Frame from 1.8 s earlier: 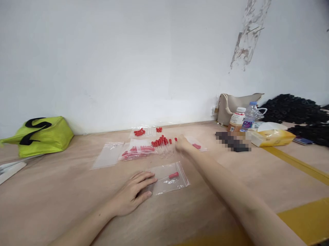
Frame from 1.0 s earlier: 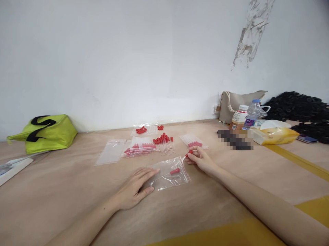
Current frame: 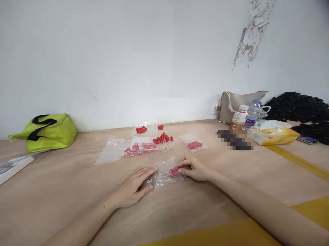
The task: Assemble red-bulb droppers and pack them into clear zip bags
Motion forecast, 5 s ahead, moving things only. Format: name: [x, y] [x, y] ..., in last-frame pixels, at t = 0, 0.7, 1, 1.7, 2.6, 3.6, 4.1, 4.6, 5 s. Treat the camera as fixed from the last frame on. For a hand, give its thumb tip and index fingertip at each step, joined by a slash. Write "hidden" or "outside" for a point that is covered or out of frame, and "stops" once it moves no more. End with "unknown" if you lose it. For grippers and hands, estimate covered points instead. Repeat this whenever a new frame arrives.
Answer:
red-bulb dropper: hidden hidden [178, 141] [192, 154] [175, 169] hidden hidden hidden hidden
red-bulb dropper: hidden hidden hidden hidden hidden hidden hidden [174, 141] [191, 145]
left hand: [152, 186]/[159, 170] [150, 184]/[159, 175] [151, 187]/[159, 177] [151, 186]/[159, 177] [152, 186]/[158, 172] [152, 186]/[160, 177] stops

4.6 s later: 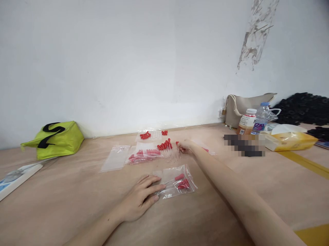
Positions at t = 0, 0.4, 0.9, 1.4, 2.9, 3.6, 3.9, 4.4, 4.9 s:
red-bulb dropper: [179, 148] [197, 152] [190, 170] [182, 175] hidden hidden hidden hidden hidden
red-bulb dropper: hidden [179, 147] [179, 147] [179, 147] [194, 146] [200, 166] [189, 170] [181, 174] [176, 173]
left hand: [157, 197]/[165, 187] [157, 196]/[166, 186] [157, 196]/[166, 185] [156, 195]/[166, 183] stops
right hand: [175, 141]/[175, 141] [194, 151]/[196, 142] [194, 168]/[193, 164] [185, 174]/[186, 172] [193, 146]/[195, 137] [197, 164]/[201, 158] [193, 169]/[193, 162] [184, 173]/[182, 170] [180, 170]/[181, 169]

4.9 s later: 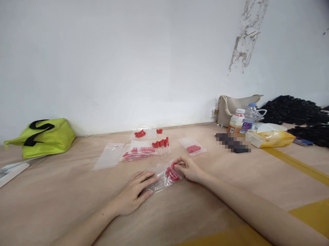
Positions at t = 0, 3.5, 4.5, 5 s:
clear zip bag: [164, 177] [194, 145] stops
clear zip bag: [109, 156] [131, 146] [167, 172] [167, 175]
red-bulb dropper: hidden hidden [170, 138] [194, 153]
left hand: [151, 191]/[160, 178] [128, 152]/[132, 147] [154, 188]/[158, 175] [153, 188]/[157, 175]
right hand: [174, 166]/[174, 165] [184, 165]/[182, 166] [169, 130]/[168, 132] [198, 146]/[200, 146]

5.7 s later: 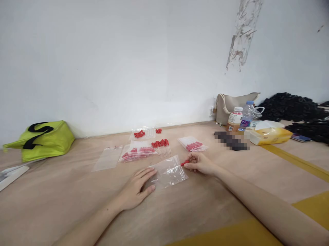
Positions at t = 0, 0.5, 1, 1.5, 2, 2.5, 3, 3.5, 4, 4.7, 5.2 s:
red-bulb dropper: [179, 166] [168, 176] stops
red-bulb dropper: hidden hidden hidden [165, 144] [195, 147] [183, 161] [176, 165] [169, 170] stops
red-bulb dropper: hidden hidden hidden hidden hidden hidden hidden hidden hidden [194, 153] [180, 164]
right hand: [184, 165]/[187, 162] [177, 173]/[174, 174] [175, 148]/[175, 147] [165, 142]/[166, 140] [194, 141]/[196, 142] [187, 155]/[191, 155] [180, 162]/[180, 163] [181, 162]/[185, 168] unknown

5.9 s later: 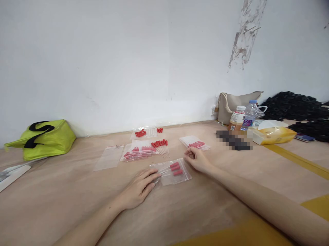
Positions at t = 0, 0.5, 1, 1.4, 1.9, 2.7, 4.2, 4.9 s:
red-bulb dropper: hidden [167, 146] [182, 150] [197, 154] [191, 159] [177, 170] hidden hidden
right hand: [185, 157]/[185, 156] [167, 145]/[168, 146] unknown

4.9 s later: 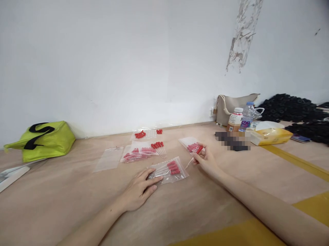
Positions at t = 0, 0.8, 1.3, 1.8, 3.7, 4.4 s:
clear zip bag: [168, 172] [166, 171] [167, 171] [167, 172] [184, 143] [185, 144]
clear zip bag: [108, 159] [108, 159] [108, 159] [108, 159] [96, 174] [160, 175]
red-bulb dropper: [195, 155] [184, 171] [176, 174] hidden hidden hidden
left hand: [155, 186]/[163, 178] [156, 186]/[160, 171] [156, 185]/[160, 171] [155, 186]/[160, 170] [101, 195]/[94, 197] [152, 187]/[157, 182]
right hand: [193, 152]/[197, 145] [190, 173]/[190, 165] [182, 173]/[186, 171] [185, 175]/[183, 164] [190, 141]/[191, 138] [164, 147]/[164, 142]

